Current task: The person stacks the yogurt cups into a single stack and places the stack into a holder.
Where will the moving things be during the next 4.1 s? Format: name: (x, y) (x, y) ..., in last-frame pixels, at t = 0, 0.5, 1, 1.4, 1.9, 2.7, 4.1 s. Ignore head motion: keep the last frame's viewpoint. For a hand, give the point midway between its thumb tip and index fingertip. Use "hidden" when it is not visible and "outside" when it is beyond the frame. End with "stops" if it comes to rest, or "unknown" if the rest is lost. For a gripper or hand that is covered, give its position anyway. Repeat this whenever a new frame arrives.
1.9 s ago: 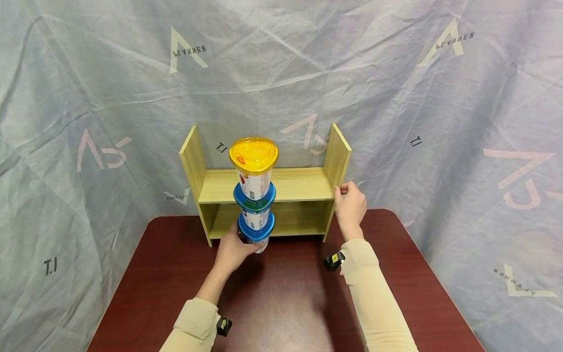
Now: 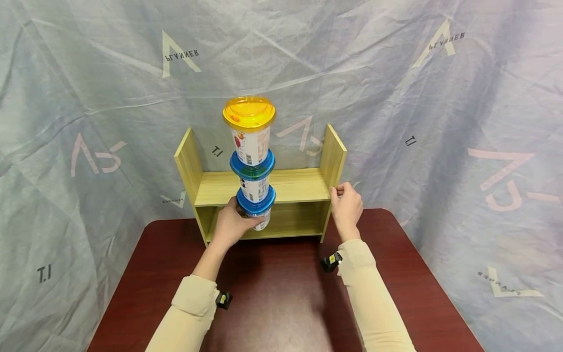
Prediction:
stack of three yogurt cups: (252, 167) (252, 157) (251, 153) (252, 147) (254, 144) (255, 141) (256, 135)
left hand: (266, 207) (267, 200) (267, 196) (268, 191) (268, 188) (268, 183) (269, 176)

